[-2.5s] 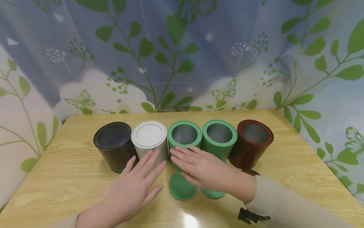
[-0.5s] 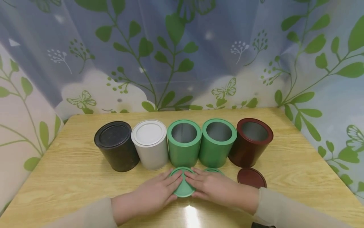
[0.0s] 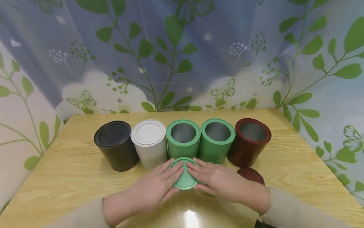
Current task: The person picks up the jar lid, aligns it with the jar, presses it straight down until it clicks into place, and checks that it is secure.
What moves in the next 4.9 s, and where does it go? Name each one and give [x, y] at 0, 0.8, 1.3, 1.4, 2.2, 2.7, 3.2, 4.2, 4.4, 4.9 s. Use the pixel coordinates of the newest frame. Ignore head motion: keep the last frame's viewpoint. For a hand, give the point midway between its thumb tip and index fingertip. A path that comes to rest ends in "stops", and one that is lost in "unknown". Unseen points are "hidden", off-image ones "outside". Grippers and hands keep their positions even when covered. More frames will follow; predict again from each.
green jar lid: [184, 174] [185, 158] [184, 149] [184, 148] [184, 139] [184, 135] [184, 133] stops
left hand: [182, 175] [184, 162] [183, 152] [183, 151] [184, 143] [184, 138] [183, 134] stops
right hand: [191, 176] [191, 162] [189, 153] [189, 152] [188, 142] [187, 138] [187, 135] unknown

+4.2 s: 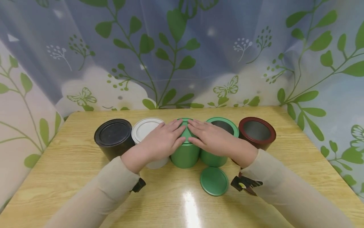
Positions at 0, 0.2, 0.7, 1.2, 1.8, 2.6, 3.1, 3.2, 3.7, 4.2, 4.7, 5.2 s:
left hand: [186, 131] [186, 131] [186, 132] [186, 132] [187, 132] [188, 132] [184, 133] [184, 133] [185, 136] [187, 137] stops

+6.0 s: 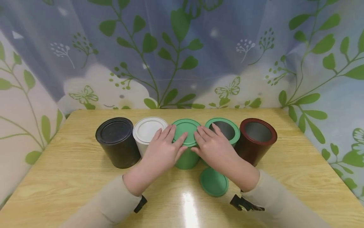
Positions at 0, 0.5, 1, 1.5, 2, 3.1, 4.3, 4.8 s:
green jar lid: [214, 182] [214, 182] [214, 182] [214, 182] [215, 182] [218, 176] [224, 145] [224, 137]
left hand: [187, 139] [183, 138] [192, 158] [200, 178] [209, 184] [214, 179] [221, 150] [223, 142]
right hand: [193, 141] [196, 142] [205, 157] [212, 175] [215, 182] [220, 180] [226, 150] [225, 143]

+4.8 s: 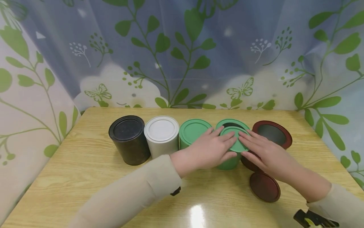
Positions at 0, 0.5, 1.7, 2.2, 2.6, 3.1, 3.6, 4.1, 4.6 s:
green jar lid: [235, 139] [235, 134] [231, 132] stops
left hand: [234, 144] [233, 137] [232, 133] [233, 134] [234, 135] [234, 136] [232, 139] stops
right hand: [236, 145] [236, 140] [232, 133] [232, 133] [233, 135] [234, 136] stops

